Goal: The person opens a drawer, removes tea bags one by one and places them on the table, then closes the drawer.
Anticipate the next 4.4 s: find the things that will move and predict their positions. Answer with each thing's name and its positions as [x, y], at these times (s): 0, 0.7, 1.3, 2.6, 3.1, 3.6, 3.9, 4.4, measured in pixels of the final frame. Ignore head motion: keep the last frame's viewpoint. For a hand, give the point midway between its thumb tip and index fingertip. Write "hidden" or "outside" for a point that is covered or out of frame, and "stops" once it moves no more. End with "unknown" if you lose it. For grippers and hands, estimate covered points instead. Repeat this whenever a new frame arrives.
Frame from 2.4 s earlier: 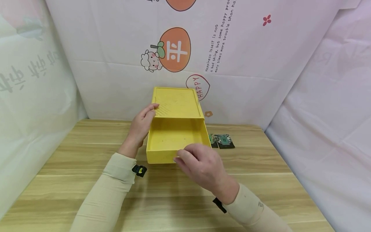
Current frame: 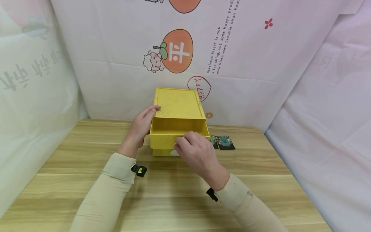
yellow drawer with white handle: [176, 134] [174, 132] [173, 130] [172, 127] stops
right hand: [183, 143] [181, 137] [180, 134] [180, 127] stops

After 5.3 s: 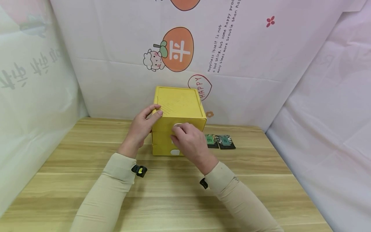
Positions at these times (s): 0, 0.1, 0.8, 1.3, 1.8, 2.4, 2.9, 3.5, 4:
yellow drawer with white handle: [169, 139] [169, 139] [170, 139] [170, 139] [170, 140] [171, 142] [172, 145] [173, 147] [174, 149]
right hand: [176, 133] [176, 135] [176, 139] [178, 138] [179, 139] [180, 144] [179, 148] [181, 152] [181, 155]

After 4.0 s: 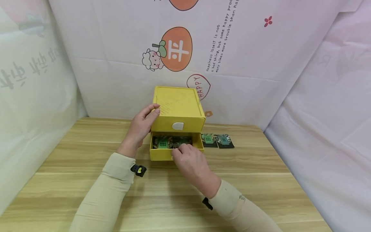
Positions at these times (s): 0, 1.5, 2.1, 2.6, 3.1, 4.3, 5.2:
yellow drawer with white handle: [174, 147] [175, 151] [176, 153] [176, 154] stops
right hand: [180, 154] [183, 164] [183, 166] [183, 168] [184, 171] [183, 176] [177, 168]

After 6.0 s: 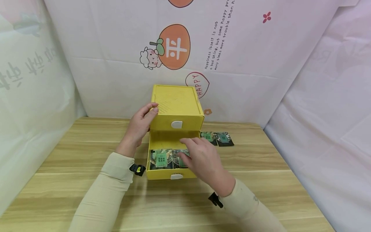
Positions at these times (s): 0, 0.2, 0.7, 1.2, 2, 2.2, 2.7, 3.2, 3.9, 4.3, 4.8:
green and black tea bag: [181, 159] [181, 159] [181, 159] [182, 157] [182, 157] [182, 157] [181, 157] [180, 156] [179, 156] [181, 151] [185, 143]
right hand: [183, 148] [183, 147] [182, 150] [185, 154] [188, 159] [189, 160] [189, 161] [187, 159] [182, 153] [184, 146] [191, 139]

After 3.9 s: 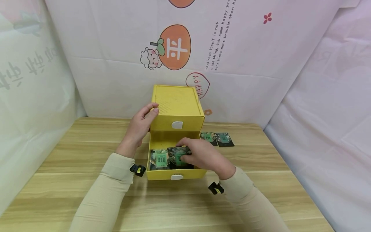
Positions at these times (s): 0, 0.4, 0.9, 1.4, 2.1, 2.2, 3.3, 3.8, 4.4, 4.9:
green and black tea bag: [180, 157] [182, 152] [186, 143] [195, 135] [215, 126] [215, 126] [215, 140] [212, 149] [210, 152] [211, 153]
right hand: [183, 153] [184, 146] [192, 139] [202, 128] [222, 120] [223, 120] [221, 137] [220, 140] [219, 144] [220, 147]

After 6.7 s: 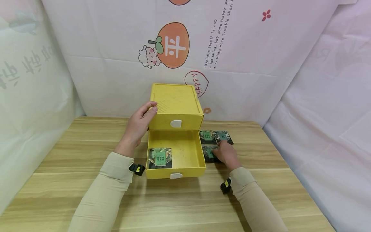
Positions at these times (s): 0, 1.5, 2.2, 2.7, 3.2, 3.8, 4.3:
right hand: [219, 148] [223, 134] [218, 122] [205, 124] [190, 133] [180, 140] [177, 147]

